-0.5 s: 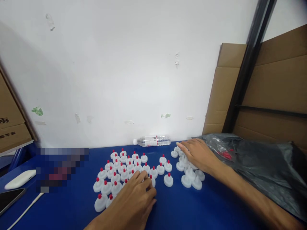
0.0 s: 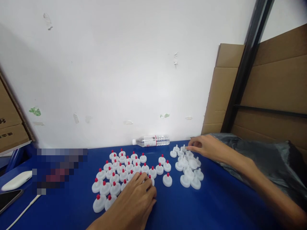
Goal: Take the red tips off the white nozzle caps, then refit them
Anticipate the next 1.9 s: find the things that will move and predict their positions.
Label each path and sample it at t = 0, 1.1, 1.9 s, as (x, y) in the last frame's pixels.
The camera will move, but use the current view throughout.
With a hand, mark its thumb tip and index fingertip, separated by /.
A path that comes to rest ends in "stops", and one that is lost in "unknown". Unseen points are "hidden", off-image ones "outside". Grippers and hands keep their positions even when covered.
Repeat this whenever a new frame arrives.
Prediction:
left hand: (153, 197)/(154, 201) (152, 180)/(156, 182) (150, 179)/(154, 183)
right hand: (187, 148)/(190, 150) (173, 157)/(168, 147) (161, 190)/(159, 177)

